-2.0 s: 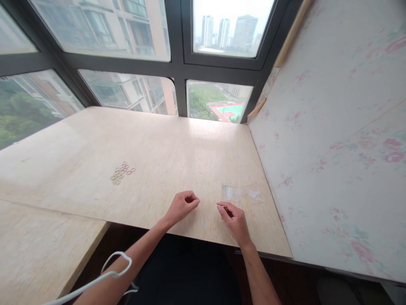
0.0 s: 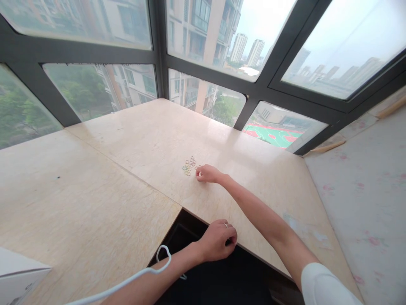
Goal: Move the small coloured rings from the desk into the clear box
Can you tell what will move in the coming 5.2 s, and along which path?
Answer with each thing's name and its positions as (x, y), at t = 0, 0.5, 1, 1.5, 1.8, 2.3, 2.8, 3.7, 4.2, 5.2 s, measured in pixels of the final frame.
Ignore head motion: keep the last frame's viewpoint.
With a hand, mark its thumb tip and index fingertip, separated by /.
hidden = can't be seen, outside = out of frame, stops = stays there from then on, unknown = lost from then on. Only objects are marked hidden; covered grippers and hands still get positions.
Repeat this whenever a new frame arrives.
small green ring: (197, 172) (246, 193) (314, 217) (304, 221) hidden hidden hidden hidden hidden hidden
small green ring: hidden hidden hidden hidden hidden hidden hidden (183, 168) (193, 168) (298, 209)
left hand: (231, 243)/(233, 245) (233, 239)/(234, 243) (240, 236)/(235, 241) (243, 227)/(235, 228) (226, 197)/(219, 198) (181, 167)/(181, 165) (183, 167)/(185, 169) (183, 168)/(184, 170) (195, 167)/(194, 171) (291, 207)/(296, 211)
right hand: (199, 179)/(198, 179) (249, 195)/(247, 197) (313, 217)/(311, 218) (307, 225)/(303, 225) (282, 238)/(276, 237) (283, 237)/(276, 234) (283, 237)/(276, 233) (283, 236)/(276, 232) (284, 235)/(276, 232) (286, 234)/(279, 232)

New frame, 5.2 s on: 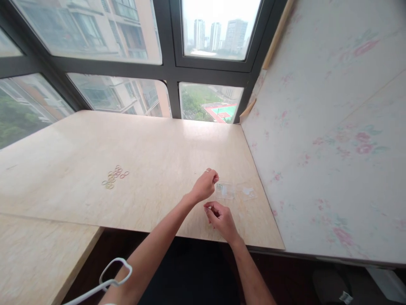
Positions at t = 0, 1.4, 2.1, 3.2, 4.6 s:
small green ring: hidden hidden hidden (104, 192) (182, 205)
left hand: (213, 180)/(215, 182) (155, 246)/(156, 252) (142, 248)/(143, 245) (137, 251)/(138, 250) (177, 202)/(179, 204)
right hand: (206, 208)/(204, 209) (202, 209)/(202, 209) (111, 194)/(111, 191) (106, 195)/(109, 195) (185, 208)/(190, 210)

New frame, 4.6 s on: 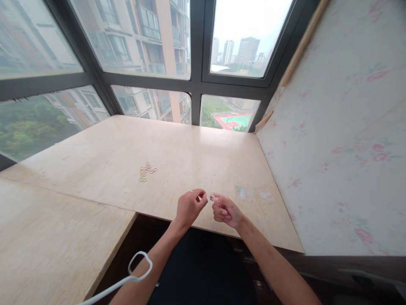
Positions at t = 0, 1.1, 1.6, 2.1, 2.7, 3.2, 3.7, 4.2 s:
small green ring: (210, 197) (233, 197) (236, 197) (240, 184) hidden hidden hidden hidden
left hand: (204, 195)/(206, 198) (227, 196)/(228, 197) (233, 199)/(235, 202) (226, 200)/(228, 202) (203, 192)/(204, 194) (141, 182)/(142, 181) (138, 181)/(140, 181) (138, 180)/(140, 182)
right hand: (214, 200)/(217, 202) (235, 196)/(237, 198) (239, 195)/(238, 196) (241, 184)/(240, 184) (233, 207)/(231, 208) stops

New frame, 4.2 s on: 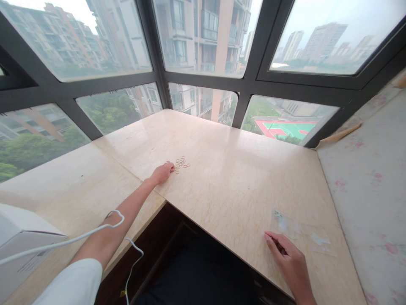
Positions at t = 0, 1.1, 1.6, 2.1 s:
small yellow-green ring: (174, 169) (238, 189) (285, 210) (285, 211)
left hand: (173, 169)/(174, 171) (241, 187)/(233, 189) (283, 210)/(285, 210) (281, 210)/(284, 210)

